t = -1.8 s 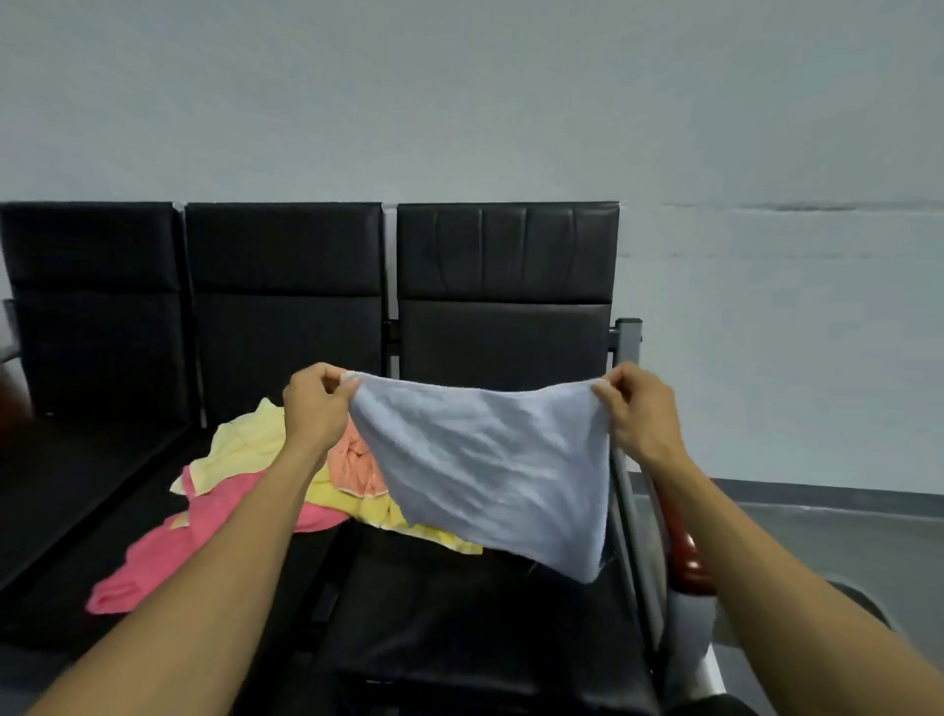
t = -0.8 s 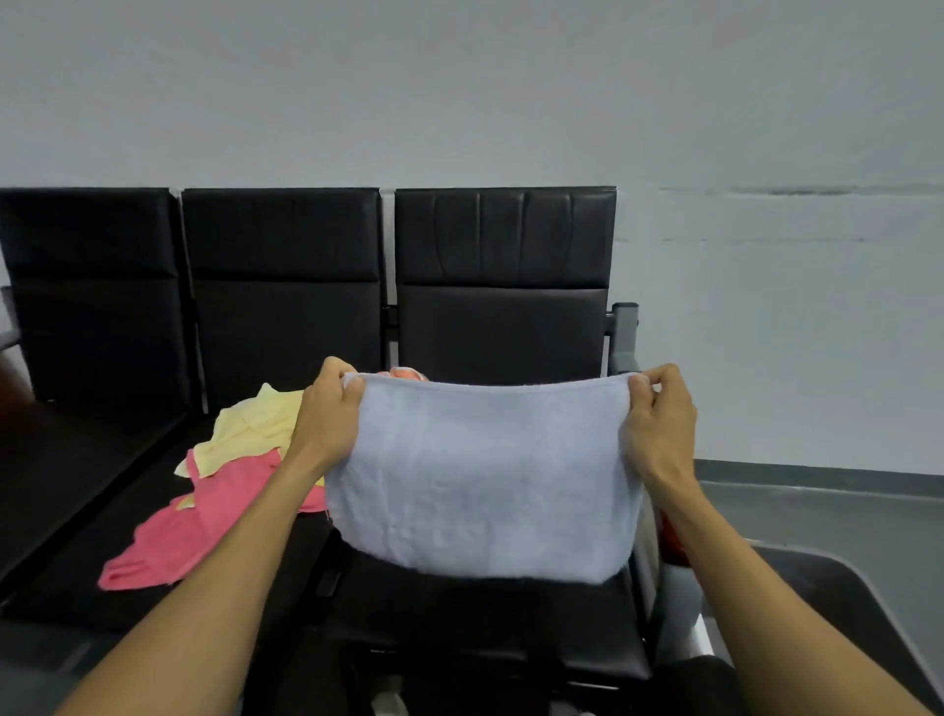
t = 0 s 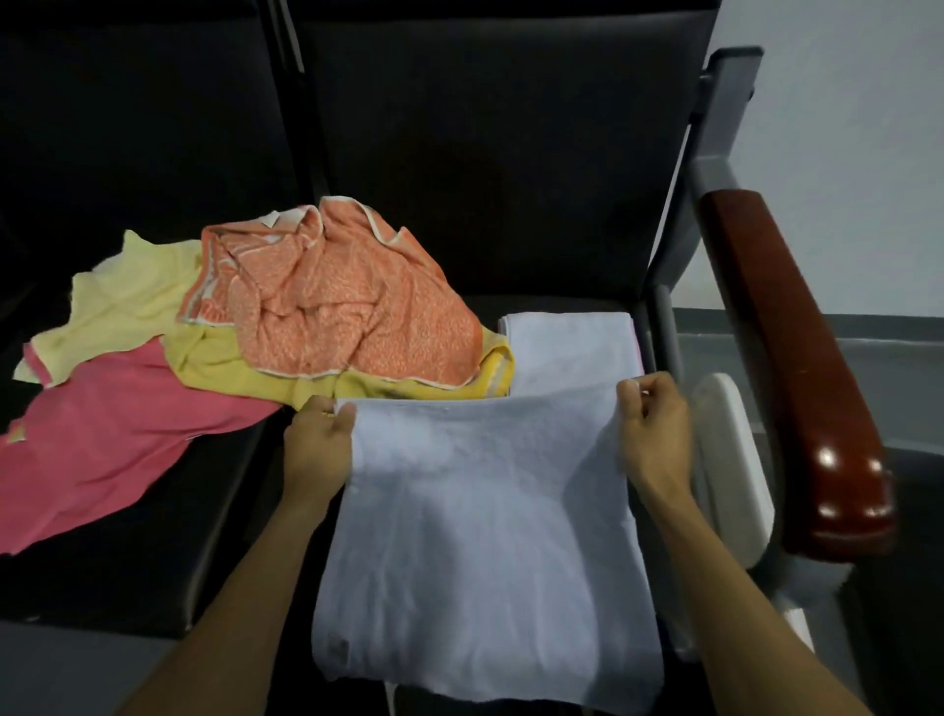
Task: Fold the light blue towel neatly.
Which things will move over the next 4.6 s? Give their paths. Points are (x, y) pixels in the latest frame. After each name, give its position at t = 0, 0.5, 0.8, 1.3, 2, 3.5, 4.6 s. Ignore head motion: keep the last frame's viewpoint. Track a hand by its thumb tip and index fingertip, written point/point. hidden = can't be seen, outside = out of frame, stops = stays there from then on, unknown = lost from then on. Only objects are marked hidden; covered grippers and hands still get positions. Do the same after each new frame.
light blue towel: (487, 543) (483, 541) (486, 560) (488, 559) (481, 556) (453, 540) (440, 659)
left hand: (345, 406)/(344, 423) (429, 403)/(414, 419) (476, 411)/(467, 429) (493, 421)/(474, 430) (458, 435)/(444, 435) (402, 398)/(388, 394) (122, 227)/(54, 292)
right hand: (629, 381)/(623, 394) (543, 389)/(545, 405) (483, 414)/(486, 427) (497, 405)/(482, 432) (534, 432)/(528, 418) (524, 400)/(519, 392) (924, 170)/(872, 253)

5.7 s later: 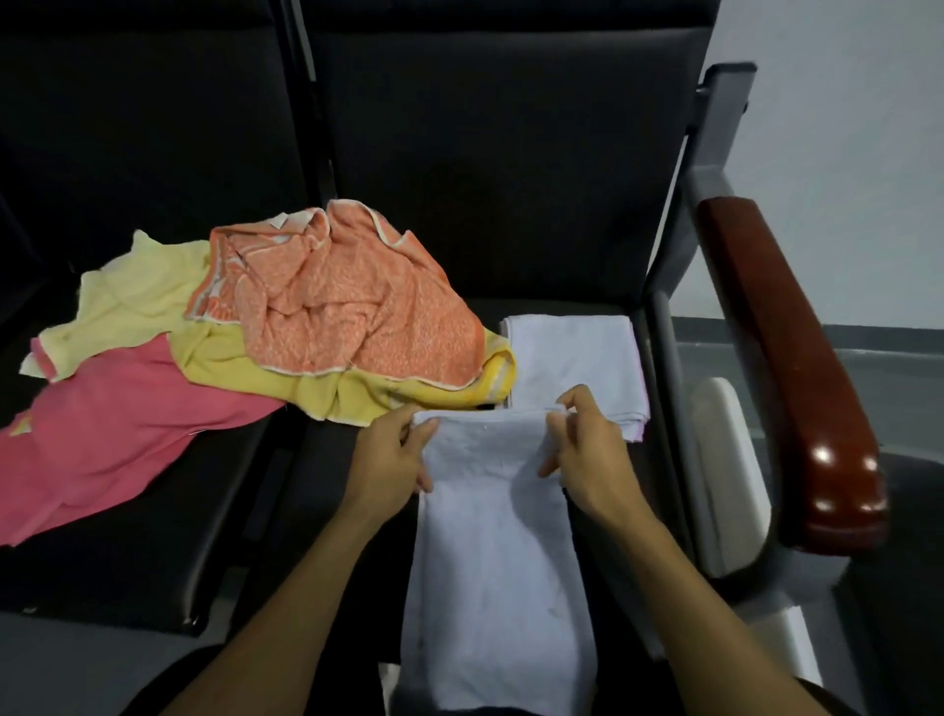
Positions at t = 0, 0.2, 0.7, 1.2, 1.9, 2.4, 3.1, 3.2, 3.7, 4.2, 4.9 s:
light blue towel: (494, 561) (496, 537) (478, 510) (476, 518) (474, 525) (478, 527) (490, 518) (488, 491) (529, 426) (565, 366) (562, 372)
left hand: (431, 416)/(425, 434) (447, 391)/(438, 419) (431, 450)/(431, 426) (447, 485)/(445, 452) (431, 516)/(436, 453) (470, 503)/(445, 446) (448, 456)/(437, 446) (450, 447)/(435, 425) (502, 440)/(507, 379) (529, 352)/(524, 316) (555, 358)/(551, 315)
right hand: (553, 409)/(557, 420) (539, 392)/(545, 410) (532, 459)/(539, 425) (520, 489)/(520, 469) (531, 525)/(523, 465) (484, 509)/(511, 450) (530, 457)/(540, 445) (533, 450)/(545, 415) (559, 415)/(558, 375) (607, 366)/(600, 325) (566, 353)/(576, 315)

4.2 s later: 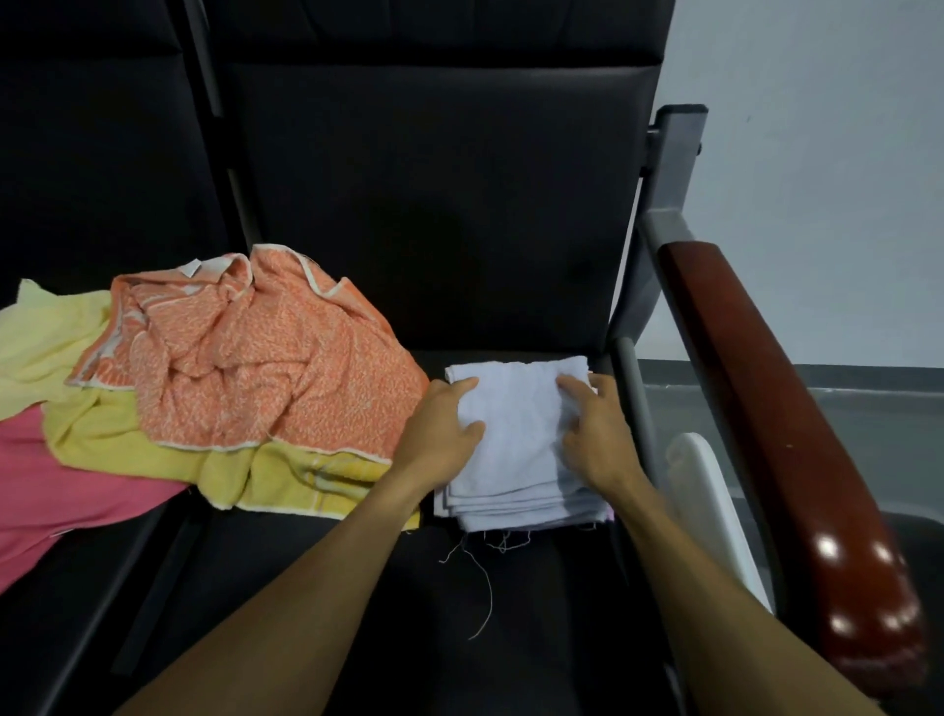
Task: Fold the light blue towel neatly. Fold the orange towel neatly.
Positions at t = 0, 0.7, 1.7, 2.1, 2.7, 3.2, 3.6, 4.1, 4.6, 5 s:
light blue towel: (519, 435) (517, 441) (495, 472) stops
orange towel: (254, 357) (254, 357) (195, 373) (215, 421) (254, 411) (243, 398) (254, 420) (262, 433) (288, 473) (294, 469)
left hand: (480, 416)/(474, 373) (511, 420)/(506, 371) (364, 418)/(345, 466) (412, 491)/(415, 546) (397, 492)/(387, 527) (406, 500)/(414, 511) (414, 501)/(415, 516) (411, 498)/(409, 517) (413, 496)/(412, 506) (391, 493)/(394, 503)
right hand: (569, 429)/(560, 381) (523, 415)/(532, 370) (429, 384)/(420, 400) (470, 486)/(462, 510) (441, 477)/(454, 481) (384, 542)/(405, 511) (395, 552)/(409, 497) (404, 518)/(411, 497) (404, 499)/(407, 519) (397, 548)/(422, 443)

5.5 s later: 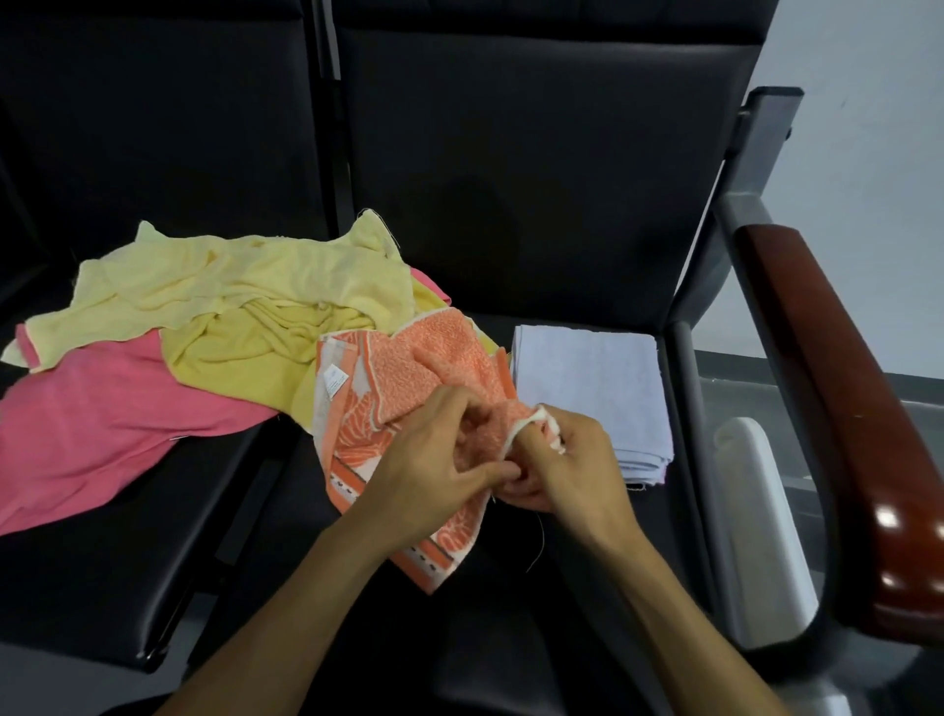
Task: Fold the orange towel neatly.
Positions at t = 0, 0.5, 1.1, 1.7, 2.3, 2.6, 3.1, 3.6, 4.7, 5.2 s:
orange towel: (413, 399) (413, 399) (416, 398) (453, 404) (458, 404) (455, 399) (450, 392) (451, 391) (447, 408) (450, 421)
left hand: (514, 463)/(489, 425) (480, 427)/(488, 425) (490, 420)/(496, 413) (476, 407)/(474, 418) (475, 421)/(473, 400) (489, 419)/(487, 415) (478, 412)/(485, 403) (502, 419)/(500, 424) (394, 391)/(405, 384) (366, 381)/(381, 379)
right hand: (524, 434)/(514, 456) (486, 445)/(488, 455) (486, 437)/(492, 455) (519, 406)/(506, 414) (531, 416)/(536, 413) (517, 412)/(517, 393) (488, 424)/(485, 423) (491, 410)/(501, 434) (493, 427)/(538, 470) (522, 408)/(561, 452)

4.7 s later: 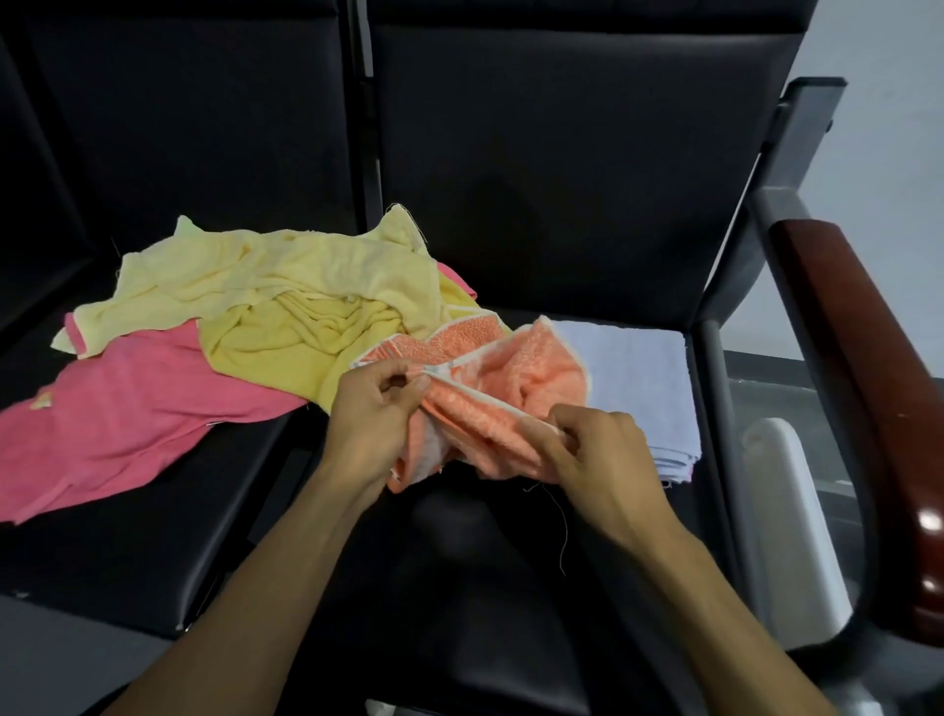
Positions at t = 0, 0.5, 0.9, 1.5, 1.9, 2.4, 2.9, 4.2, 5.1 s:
orange towel: (475, 399) (478, 412) (493, 419) (496, 426) (496, 430) (490, 423) (485, 422) (470, 381) (498, 397)
left hand: (423, 381)/(434, 375) (395, 371)/(411, 369) (386, 372)/(402, 370) (359, 370)/(374, 365) (357, 370)/(369, 364) (340, 366)/(351, 364) (333, 365)/(343, 359) (144, 220)/(166, 225) outside
right hand: (521, 419)/(566, 462) (551, 400)/(589, 445) (580, 412)/(632, 449) (641, 438)/(658, 461) (621, 459)/(663, 483) (649, 440)/(660, 448) (651, 442)/(662, 442) (879, 196)/(871, 197) unknown

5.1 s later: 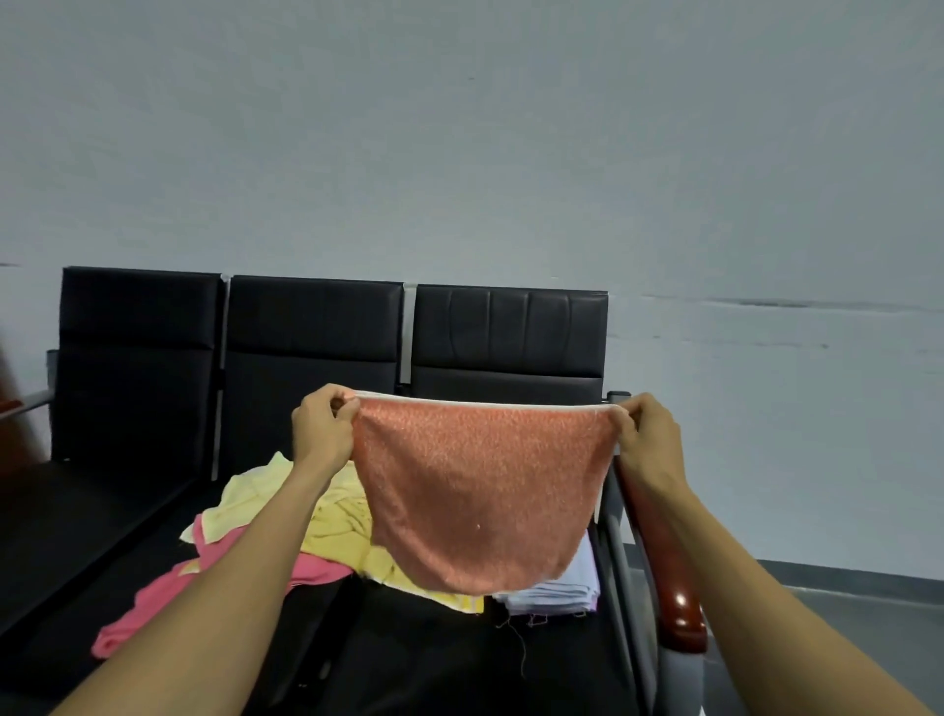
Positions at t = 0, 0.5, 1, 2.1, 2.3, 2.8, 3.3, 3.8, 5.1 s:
orange towel: (481, 492) (483, 586) (488, 656) (497, 665) (498, 665) (497, 663) (499, 670) (498, 675) (466, 652)
left hand: (350, 398)/(358, 400) (354, 440)/(366, 447) (396, 544)/(396, 556) (489, 561)/(484, 569) (494, 568)/(488, 573) (499, 573)/(485, 577) (503, 590)/(493, 583) (501, 589)/(492, 581) (436, 553)/(435, 555)
right hand: (621, 409)/(616, 420) (638, 442)/(633, 448) (584, 553)/(582, 559) (501, 557)/(503, 563) (498, 562)/(496, 566) (501, 564)/(489, 565) (506, 583)/(494, 563) (516, 590)/(508, 576) (502, 563)/(514, 573)

